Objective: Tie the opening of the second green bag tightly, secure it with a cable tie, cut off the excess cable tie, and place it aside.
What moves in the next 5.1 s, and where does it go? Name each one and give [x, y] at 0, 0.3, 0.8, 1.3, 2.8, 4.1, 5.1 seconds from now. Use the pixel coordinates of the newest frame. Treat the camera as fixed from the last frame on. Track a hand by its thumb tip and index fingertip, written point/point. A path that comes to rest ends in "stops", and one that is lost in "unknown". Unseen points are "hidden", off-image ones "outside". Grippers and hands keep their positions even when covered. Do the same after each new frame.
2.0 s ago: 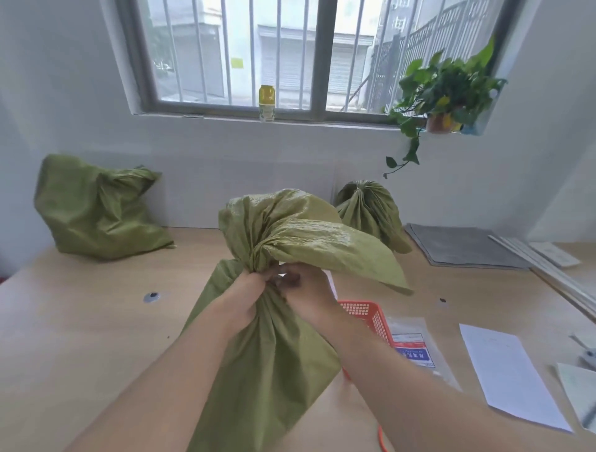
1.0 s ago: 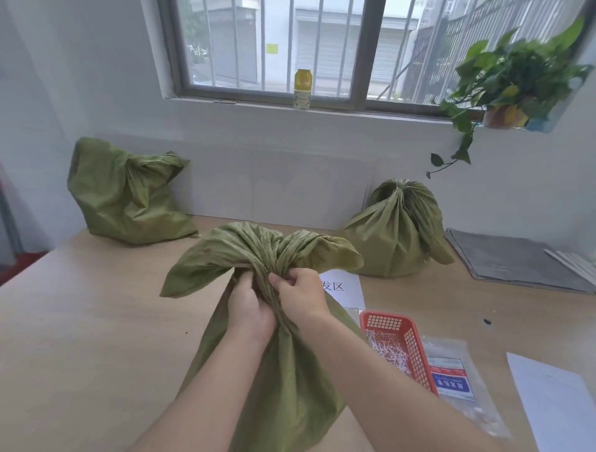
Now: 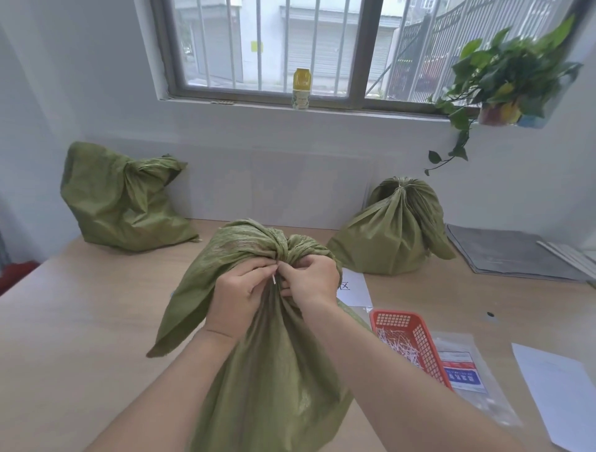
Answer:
green woven bag: [270, 345] [264, 341] [261, 336] [262, 331] [263, 333] stops
white cable tie: [276, 274] [274, 266] [267, 260] [266, 259] [268, 263] [268, 261] [268, 269]
left hand: [265, 271]/[273, 265] [263, 265]/[269, 259] [255, 262]/[266, 253] [249, 263]/[262, 253] [262, 261]/[261, 264] [269, 262]/[265, 263] [260, 270]/[257, 272]
right hand: [278, 264]/[288, 273] [280, 264]/[278, 261] [270, 265]/[274, 257] [268, 263]/[273, 256] [274, 262]/[269, 257] [272, 266]/[269, 258] [280, 269]/[287, 263]

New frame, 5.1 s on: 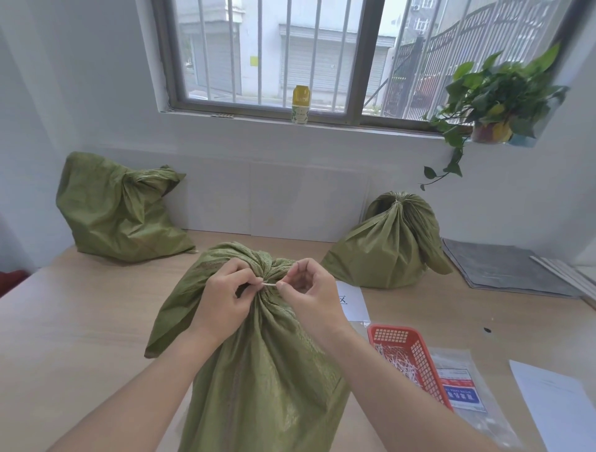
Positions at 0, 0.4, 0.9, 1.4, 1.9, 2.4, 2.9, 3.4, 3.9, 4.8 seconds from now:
green woven bag: [261, 354] [263, 355] [263, 365] [267, 367] [236, 359] stops
white cable tie: [268, 284] [272, 288] [271, 297] [280, 304] [220, 270] stops
left hand: [260, 286]/[257, 288] [265, 290]/[268, 289] [264, 296]/[262, 300] [269, 300]/[276, 296] [221, 281]/[232, 287] [216, 295]/[238, 300] [259, 317]/[276, 312] [378, 399]/[390, 404] [424, 426]/[422, 429] [418, 437]/[419, 448]
right hand: [281, 285]/[288, 280] [274, 292]/[291, 305] [279, 306]/[292, 309] [290, 290]/[289, 312] [281, 289]/[291, 318] [276, 295]/[273, 322] [329, 314]/[306, 317] [437, 417]/[407, 412] outside outside

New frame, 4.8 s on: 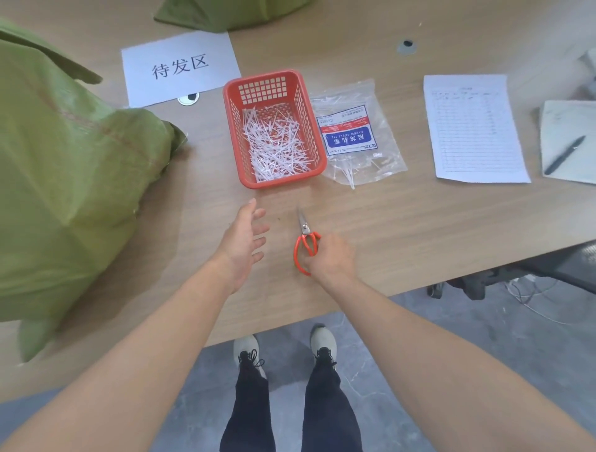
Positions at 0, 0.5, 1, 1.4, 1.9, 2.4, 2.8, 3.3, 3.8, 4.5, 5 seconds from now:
orange-handled scissors: [306, 238] [294, 207] [233, 80] hidden hidden hidden outside outside outside outside outside
left hand: [253, 201]/[270, 209] [225, 173]/[247, 180] outside/[112, 39] unknown
right hand: [308, 247]/[312, 253] [286, 229]/[282, 230] [218, 84]/[222, 126] unknown

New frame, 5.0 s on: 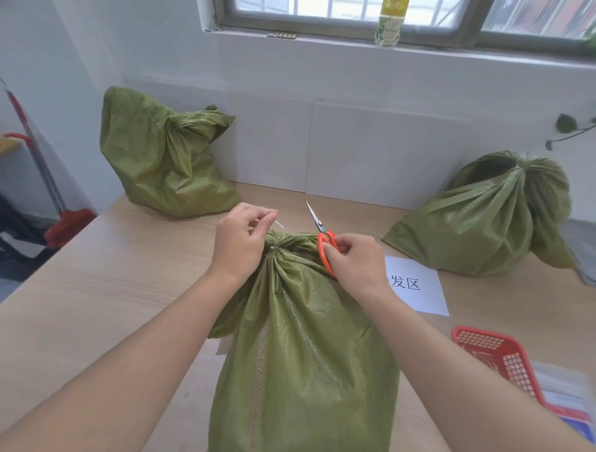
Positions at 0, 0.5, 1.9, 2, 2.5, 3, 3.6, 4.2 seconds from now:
orange-handled scissors: [323, 235] [381, 257] outside outside outside outside outside outside
white cable tie offcut: [278, 224] [330, 276] [580, 450] [573, 449] hidden hidden hidden hidden
left hand: [273, 213]/[276, 215] [329, 255]/[318, 249] [573, 428]/[578, 430] [566, 431]/[571, 432] [532, 418]/[528, 416] [519, 431]/[522, 427] [515, 447]/[515, 439] outside
right hand: [326, 243]/[324, 254] [360, 260]/[360, 254] outside outside outside outside outside outside

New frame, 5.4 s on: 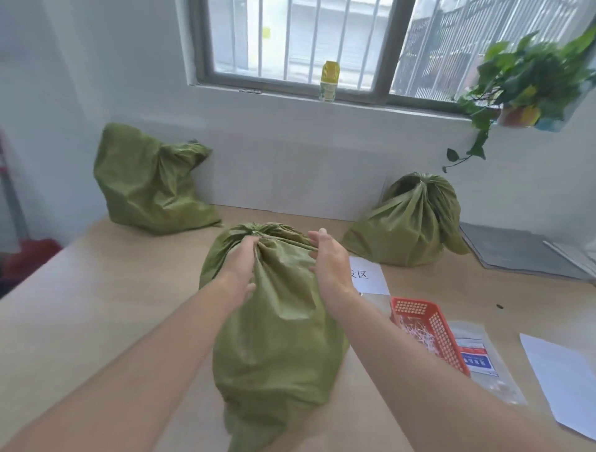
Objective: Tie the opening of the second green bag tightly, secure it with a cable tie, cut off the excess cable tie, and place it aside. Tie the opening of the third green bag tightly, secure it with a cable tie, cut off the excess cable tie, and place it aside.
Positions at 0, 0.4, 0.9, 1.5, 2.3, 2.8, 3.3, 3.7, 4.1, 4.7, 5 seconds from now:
green woven bag: [277, 326] [277, 326] [279, 312] [287, 215] [314, 197] [321, 199] stops
white cable tie: [256, 233] [256, 233] [259, 231] [294, 146] [324, 150] hidden hidden hidden hidden hidden hidden
left hand: [259, 241]/[268, 251] [246, 223]/[253, 229] [261, 226]/[266, 242] [294, 140]/[298, 149] [299, 151]/[306, 153] [284, 112]/[285, 117] [206, 137]/[212, 143] [64, 133]/[87, 141] [38, 146]/[62, 154] [45, 148]/[62, 156] [52, 150]/[68, 158]
right hand: [321, 227]/[300, 235] [295, 213]/[283, 223] [278, 247]/[273, 252] [300, 162]/[295, 163] [328, 149]/[332, 158] [329, 128]/[318, 141] [262, 146]/[261, 160] [138, 147]/[141, 162] [106, 157]/[100, 167] [103, 158]/[95, 163] [98, 159]/[99, 164]

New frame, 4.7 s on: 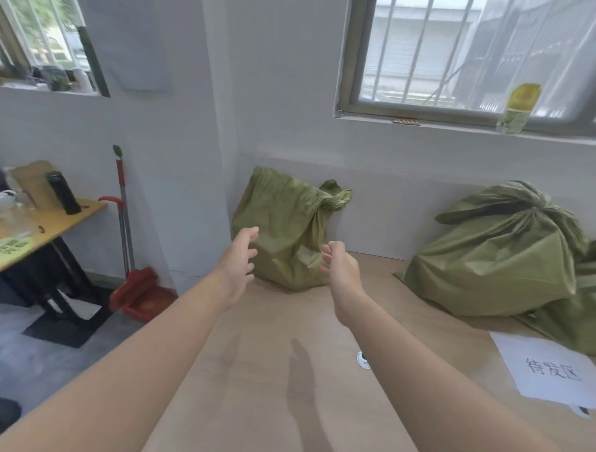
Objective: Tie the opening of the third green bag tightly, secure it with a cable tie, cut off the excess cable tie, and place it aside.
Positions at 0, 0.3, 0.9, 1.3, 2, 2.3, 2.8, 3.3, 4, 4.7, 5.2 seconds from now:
green woven bag: [287, 228] [287, 228] [284, 229] [284, 235] [282, 262] [286, 306] [311, 354] [387, 419] outside outside outside
left hand: [257, 231]/[260, 233] [240, 221]/[246, 225] [250, 188]/[255, 190] [262, 187]/[267, 200] [266, 199]/[271, 211] [262, 216]/[275, 223] [293, 267]/[296, 265] [423, 370]/[399, 332] outside outside outside
right hand: [329, 247]/[316, 252] [296, 235]/[290, 237] [307, 205]/[319, 209] [306, 201]/[315, 215] [321, 203]/[317, 209] [325, 220]/[323, 216] [387, 268]/[386, 250] outside/[590, 356] outside outside outside

